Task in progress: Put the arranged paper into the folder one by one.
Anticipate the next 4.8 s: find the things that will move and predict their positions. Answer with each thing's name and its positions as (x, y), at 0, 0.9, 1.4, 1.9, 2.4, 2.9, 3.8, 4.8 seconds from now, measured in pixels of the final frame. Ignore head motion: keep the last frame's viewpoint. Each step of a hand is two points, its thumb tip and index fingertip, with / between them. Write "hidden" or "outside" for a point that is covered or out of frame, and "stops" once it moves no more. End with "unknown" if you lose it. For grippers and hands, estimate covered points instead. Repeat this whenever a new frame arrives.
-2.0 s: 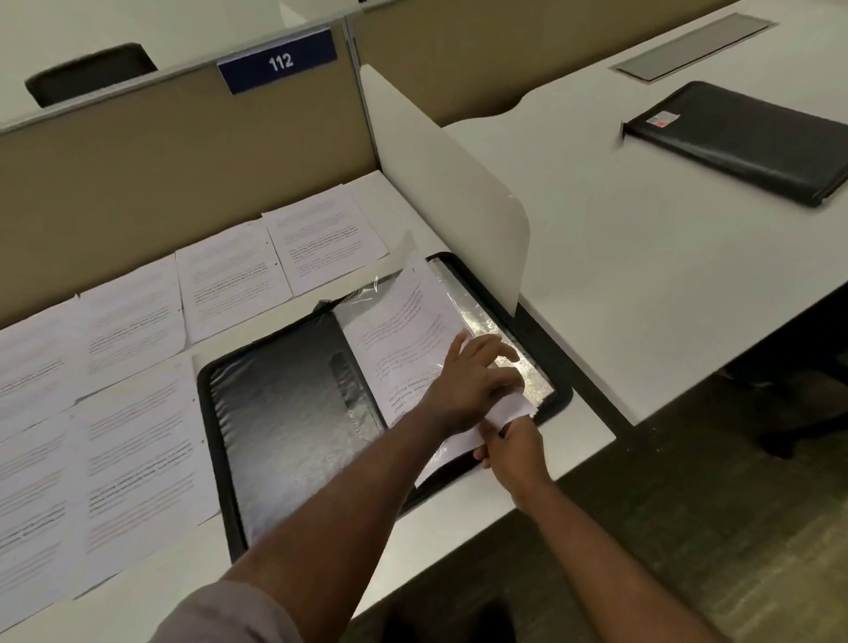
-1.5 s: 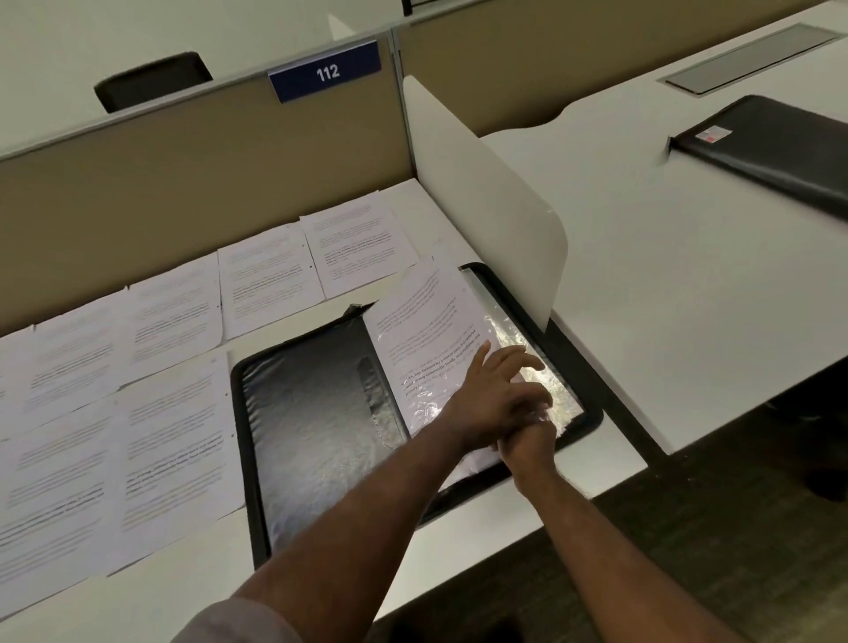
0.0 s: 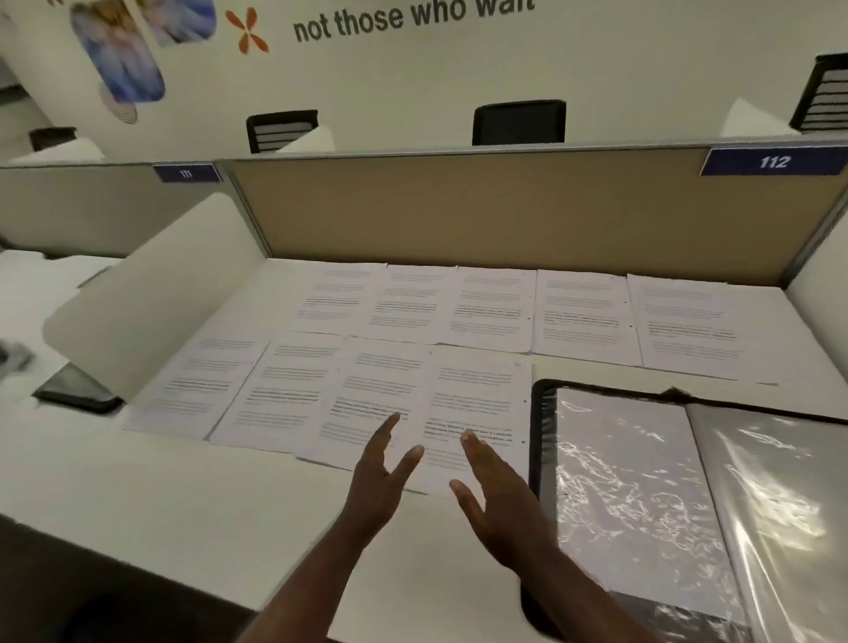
printed paper sheet: (337, 298) (337, 298) (337, 298) (340, 303) (316, 278) (307, 263) (559, 437) outside
left hand: (422, 445)/(400, 412) (291, 325)/(282, 306) (311, 312)/(300, 297) (318, 301)/(302, 299) (282, 276)/(281, 275) (265, 274)/(266, 271) (515, 468)/(518, 448) outside
right hand: (453, 485)/(464, 432) (316, 318)/(333, 296) (327, 309)/(343, 289) (332, 311)/(349, 297) (330, 299)/(351, 285) (336, 280)/(333, 279) (584, 527)/(600, 518) outside

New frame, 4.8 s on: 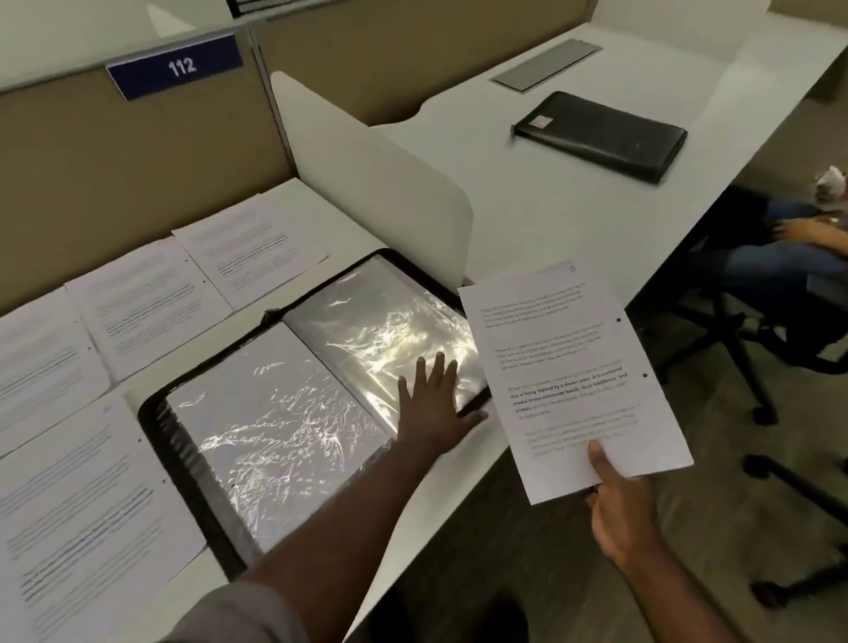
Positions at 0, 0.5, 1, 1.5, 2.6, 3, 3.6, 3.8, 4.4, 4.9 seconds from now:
printed paper sheet: (572, 378) (600, 361) (607, 369) (591, 404) (583, 468) (583, 465) (564, 466) (560, 474) (574, 479) (547, 489)
black folder with clear plastic sleeves: (338, 384) (351, 393) (351, 395) (345, 398) (328, 395) stops
left hand: (481, 409)/(449, 360) (453, 404)/(459, 405) (436, 370)/(440, 370) (455, 364)/(435, 363) (451, 360)/(433, 336) (446, 371)/(446, 359) (433, 355)/(467, 344) (431, 362)/(469, 344) (443, 347)/(471, 349) (451, 355)/(482, 342)
right hand: (589, 447)/(605, 422) (626, 428)/(637, 404) (638, 435)/(650, 406) (621, 479)/(641, 447) (599, 554)/(635, 529) (599, 552)/(637, 524) (588, 557)/(620, 530) (583, 567)/(611, 551) (588, 578)/(623, 572) (553, 581)/(576, 564)

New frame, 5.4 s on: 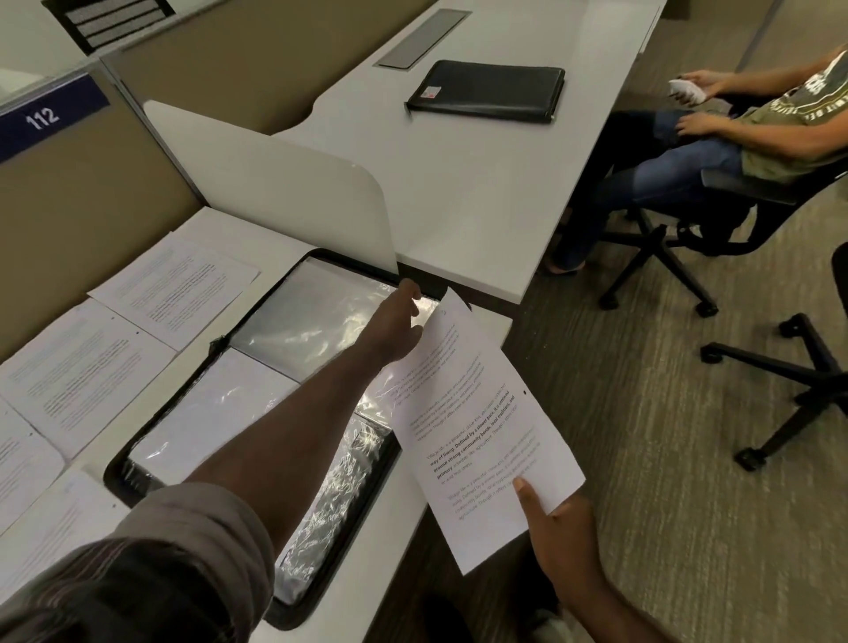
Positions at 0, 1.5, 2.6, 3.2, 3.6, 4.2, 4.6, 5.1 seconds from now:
printed paper sheet: (474, 427) (462, 425) (463, 416) (470, 407) (455, 399) (384, 358) (345, 334) (338, 332)
black folder with clear plastic sleeves: (294, 395) (314, 380) (324, 377) (313, 379) stops
left hand: (419, 329)/(417, 301) (412, 332)/(406, 324) (424, 326)/(409, 304) (427, 333)/(417, 314) (433, 331)/(427, 312) (422, 331)/(416, 314) (413, 327)/(402, 309) (404, 325)/(384, 320)
right hand: (517, 487)/(525, 467) (460, 339)/(455, 345) (426, 325)/(435, 285) (537, 405)/(538, 397) (519, 415)/(519, 415) (438, 365)/(444, 357) (405, 333)/(384, 346) (394, 317)/(392, 325)

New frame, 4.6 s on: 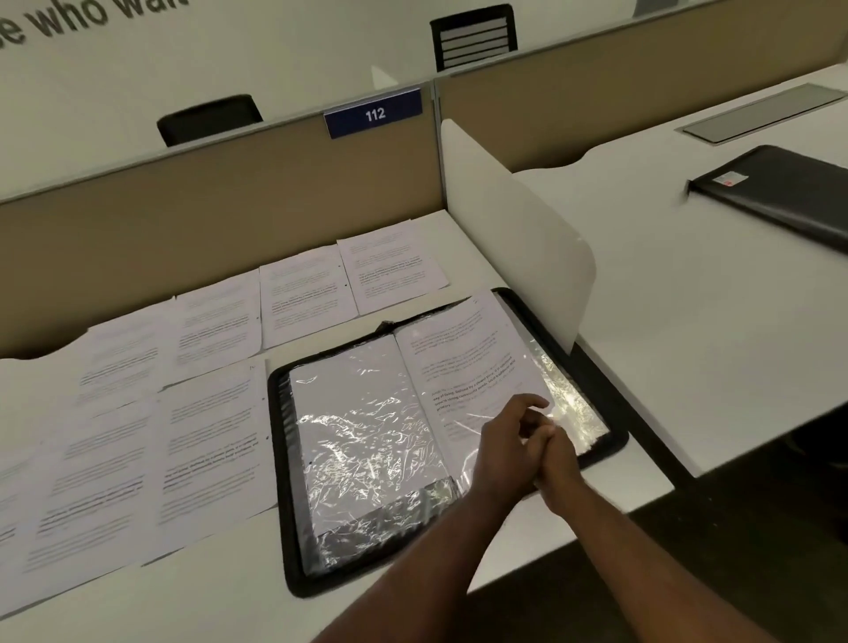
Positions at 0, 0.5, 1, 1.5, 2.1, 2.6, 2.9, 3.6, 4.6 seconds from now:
printed paper sheet: (480, 387) (473, 384) (398, 380) (378, 419) (376, 414) (376, 419) (374, 418) (407, 407) (407, 407)
black folder with clear plastic sleeves: (428, 416) (431, 413) (429, 411) (443, 406) (445, 405) (442, 406) (439, 406) (451, 405) (451, 405)
left hand: (545, 427)/(544, 402) (535, 422)/(519, 403) (358, 413)/(380, 410) (322, 507)/(307, 501) (328, 464)/(325, 464) (361, 491)/(301, 474) (327, 476)/(318, 483) (204, 474)/(175, 452) (86, 389)/(66, 376)
right hand: (536, 422)/(509, 421) (533, 401)/(528, 407) (395, 460)/(392, 426) (343, 558)/(335, 510) (410, 506)/(404, 464) (424, 506)/(418, 470) (439, 491)/(434, 456) (297, 463)/(295, 422) (104, 384)/(115, 354)

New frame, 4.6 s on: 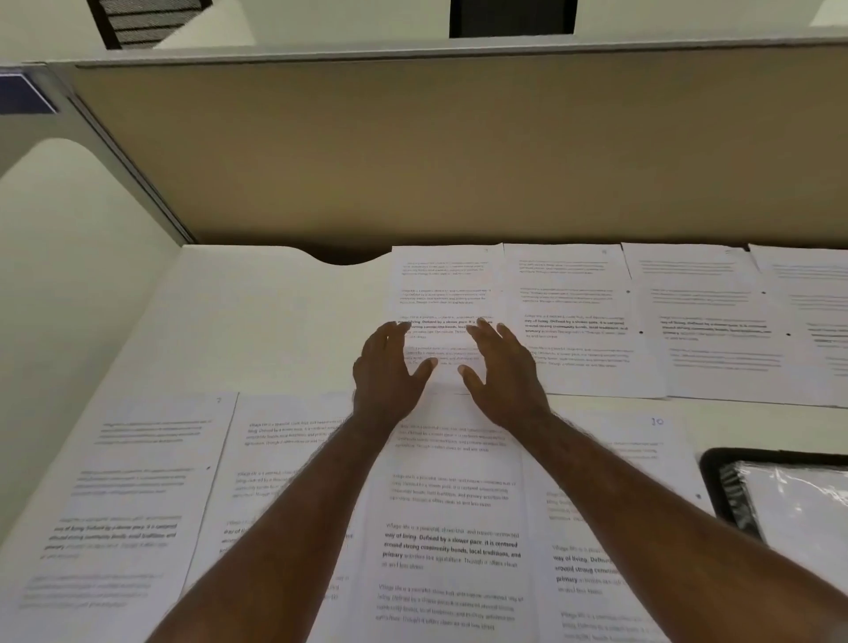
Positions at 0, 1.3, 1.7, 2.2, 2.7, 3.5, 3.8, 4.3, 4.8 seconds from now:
printed paper sheet: (448, 316) (407, 296) (604, 403) outside outside outside outside outside outside
black folder with clear plastic sleeves: (788, 517) (788, 517) (788, 517) (788, 517) (788, 517) (788, 517) (780, 543) stops
left hand: (433, 358)/(404, 325) (367, 322)/(357, 317) (566, 462)/(554, 452) outside outside outside outside outside outside
right hand: (459, 364)/(473, 323) (499, 353)/(531, 340) (702, 518)/(698, 485) outside outside outside outside outside unknown

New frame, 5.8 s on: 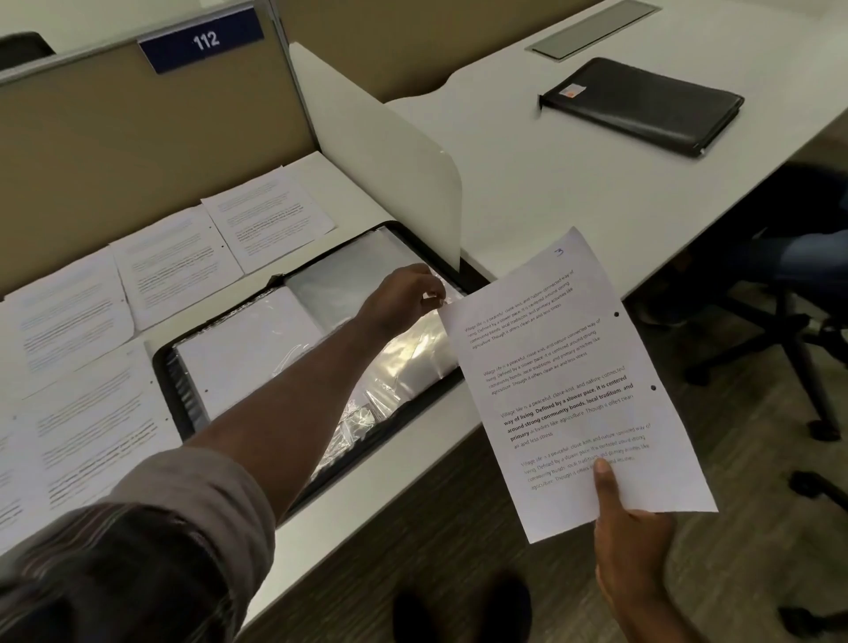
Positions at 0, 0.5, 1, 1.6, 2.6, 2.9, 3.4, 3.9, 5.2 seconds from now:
printed paper sheet: (572, 387) (558, 420) (483, 450) (461, 450) (457, 446) (461, 444) (464, 440) (476, 436) (455, 430)
black folder with clear plastic sleeves: (329, 355) (329, 356) (327, 357) (321, 352) (323, 344) (326, 341) (332, 335) (340, 336) (314, 353)
left hand: (436, 306)/(438, 300) (455, 316)/(449, 302) (456, 310)/(460, 306) (456, 324)/(449, 304) (429, 353)/(428, 356) (429, 336)/(430, 337) (434, 316)/(433, 321) (451, 331)/(449, 331) (446, 329)/(447, 326)
right hand: (596, 465)/(627, 448) (577, 500)/(613, 498) (511, 518)/(536, 515) (475, 519)/(499, 493) (479, 366)/(475, 365) (460, 328)/(461, 344) (445, 322)/(455, 338) (457, 333)/(494, 293) (510, 481)/(509, 486)

